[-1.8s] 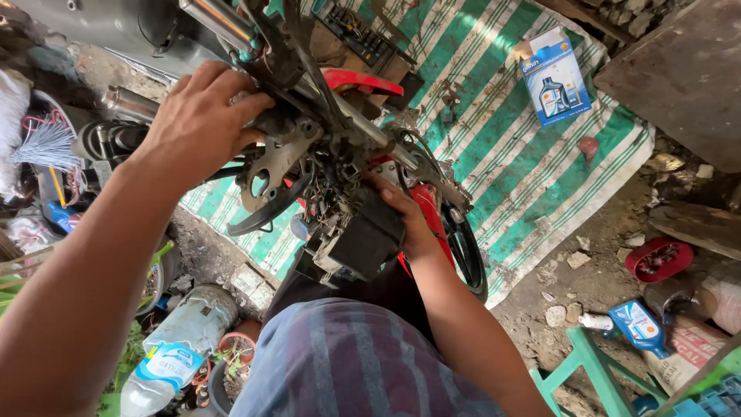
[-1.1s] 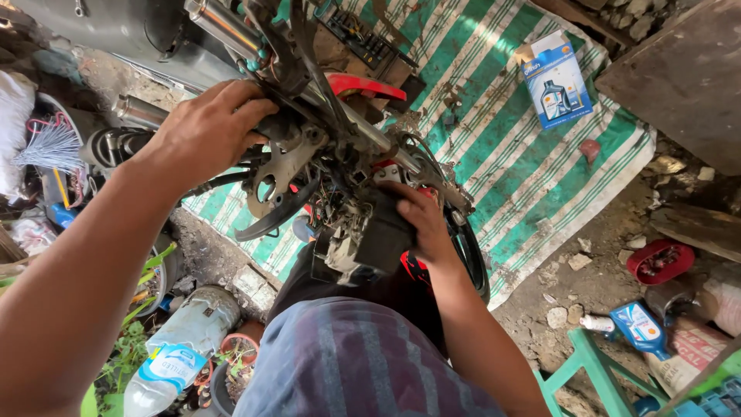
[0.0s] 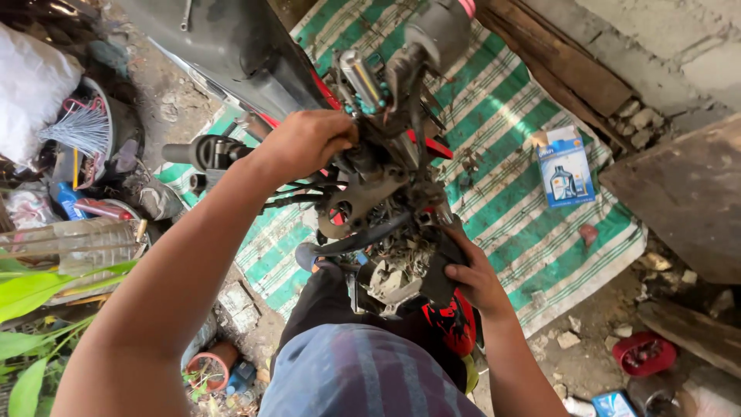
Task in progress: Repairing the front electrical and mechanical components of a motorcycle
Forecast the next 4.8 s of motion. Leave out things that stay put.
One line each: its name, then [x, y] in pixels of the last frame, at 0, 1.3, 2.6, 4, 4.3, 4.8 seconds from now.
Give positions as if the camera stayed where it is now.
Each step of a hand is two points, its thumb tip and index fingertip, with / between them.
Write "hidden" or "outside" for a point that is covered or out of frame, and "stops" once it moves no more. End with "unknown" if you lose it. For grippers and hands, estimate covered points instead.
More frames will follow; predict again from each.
black and white instrument cluster: [415, 272] [411, 288] stops
motorcycle handlebar and front fork assembly with red fender: [365, 162] [379, 161] [350, 182] [338, 157] [328, 147] [340, 129]
left hand: [352, 146]/[348, 138] [312, 288]/[315, 296] [328, 277]/[332, 283] [187, 106]/[208, 119] [164, 110]/[184, 111] [141, 112]/[177, 99]
right hand: [445, 277]/[436, 235] [399, 170]/[397, 148] [372, 200]/[355, 178] [411, 172]/[396, 135] [379, 155]/[367, 118] [377, 149]/[357, 108]

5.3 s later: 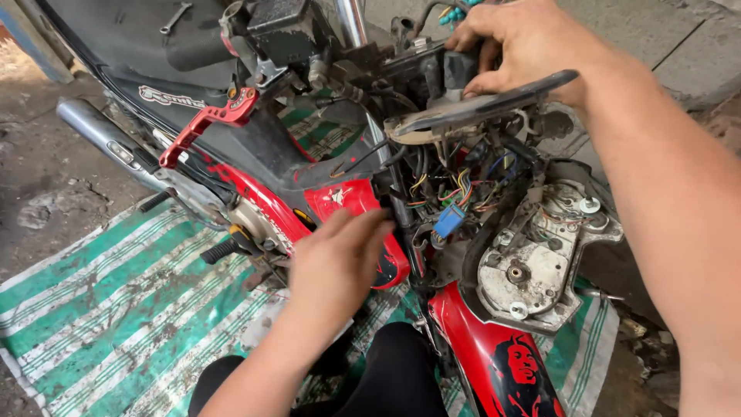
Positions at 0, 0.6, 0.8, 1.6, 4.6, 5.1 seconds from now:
left hand: [384, 231]/[382, 214] [439, 187]/[428, 188] [457, 167]/[439, 166] [446, 178]/[439, 179] [432, 176]/[433, 167] [437, 181]/[430, 172]

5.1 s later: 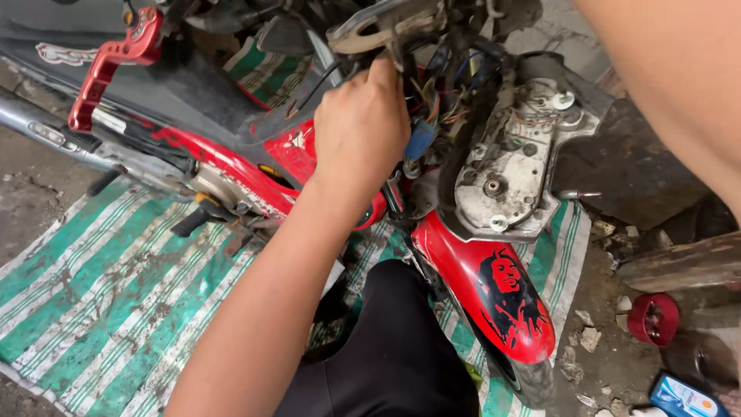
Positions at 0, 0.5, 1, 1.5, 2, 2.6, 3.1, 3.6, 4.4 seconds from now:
left hand: [393, 85]/[383, 75] [358, 127]/[328, 79] [121, 41]/[95, 86] [142, 40]/[58, 74] outside outside unknown

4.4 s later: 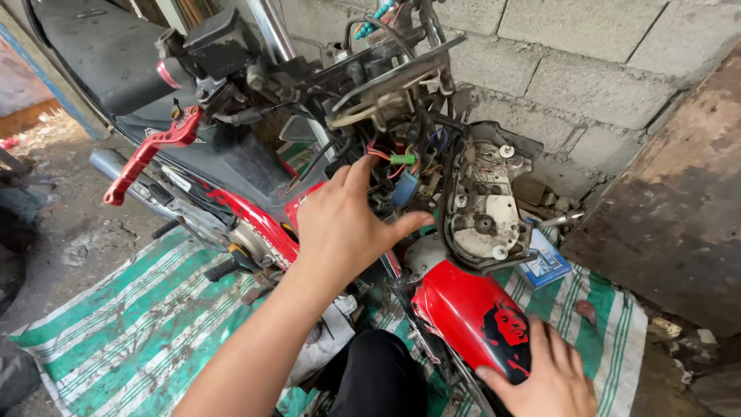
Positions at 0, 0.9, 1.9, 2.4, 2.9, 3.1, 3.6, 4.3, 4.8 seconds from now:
black and white instrument cluster: [489, 199] [489, 199] [572, 177] [548, 173] [588, 15] outside outside [507, 41] [507, 41]
motorcycle handlebar and front fork assembly with red fender: [365, 75] [349, 77] [349, 66] stops
left hand: [425, 215]/[367, 159] [374, 219]/[353, 204] [558, 237]/[543, 271] [513, 265]/[463, 250] [560, 139]/[512, 125] [507, 1]/[456, 16] [511, 14]/[458, 1] [367, 185]/[370, 169] [364, 184]/[365, 157]
right hand: [481, 374]/[535, 312] [447, 400]/[496, 347] [654, 250]/[584, 198] [523, 276]/[550, 199] [634, 38]/outside outside outside [470, 175]/[469, 137] [436, 161]/[433, 150]

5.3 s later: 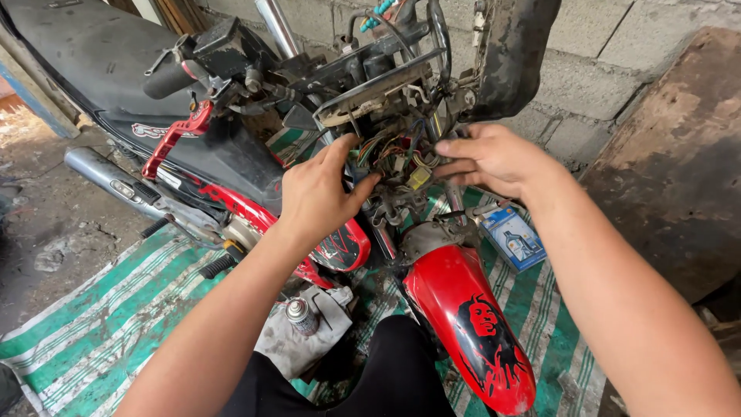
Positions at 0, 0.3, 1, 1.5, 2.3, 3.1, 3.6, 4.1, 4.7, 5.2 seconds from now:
motorcycle handlebar and front fork assembly with red fender: [361, 70] [361, 70] [361, 70] [361, 70] [373, 62] [380, 59] [373, 69] [350, 80] [346, 81] [367, 80]
left hand: [371, 182]/[355, 143] [367, 179]/[352, 146] [360, 174]/[351, 147] [351, 129]/[338, 96] [367, 68]/[368, 54] unknown
right hand: [445, 149]/[439, 143] [442, 144]/[432, 140] [447, 169]/[420, 130] [426, 137]/[419, 125] [419, 144]/[414, 129] [410, 145]/[420, 133] [395, 142]/[405, 134] [407, 141]/[396, 133] [403, 142]/[394, 132] [407, 139]/[401, 124]

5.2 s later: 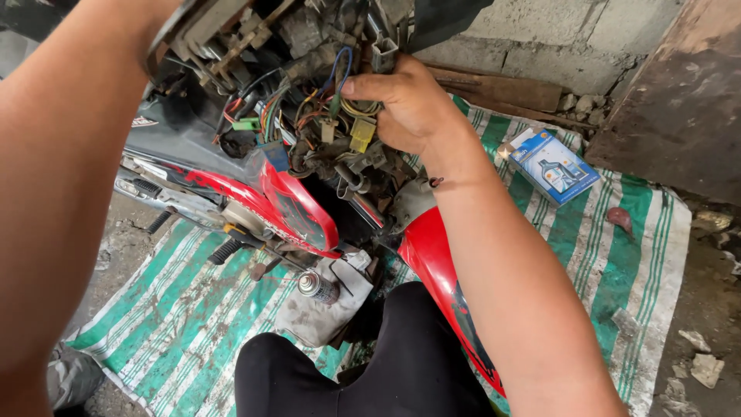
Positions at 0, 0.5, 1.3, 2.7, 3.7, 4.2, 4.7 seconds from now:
motorcycle handlebar and front fork assembly with red fender: [266, 17] outside outside outside outside [277, 2] outside
right hand: [350, 92]/[339, 71] [356, 83]/[355, 70] [375, 94]/[365, 83] [390, 81]/[392, 84] [410, 132]/[379, 81] [390, 125]/[390, 108] [384, 113]/[365, 93]

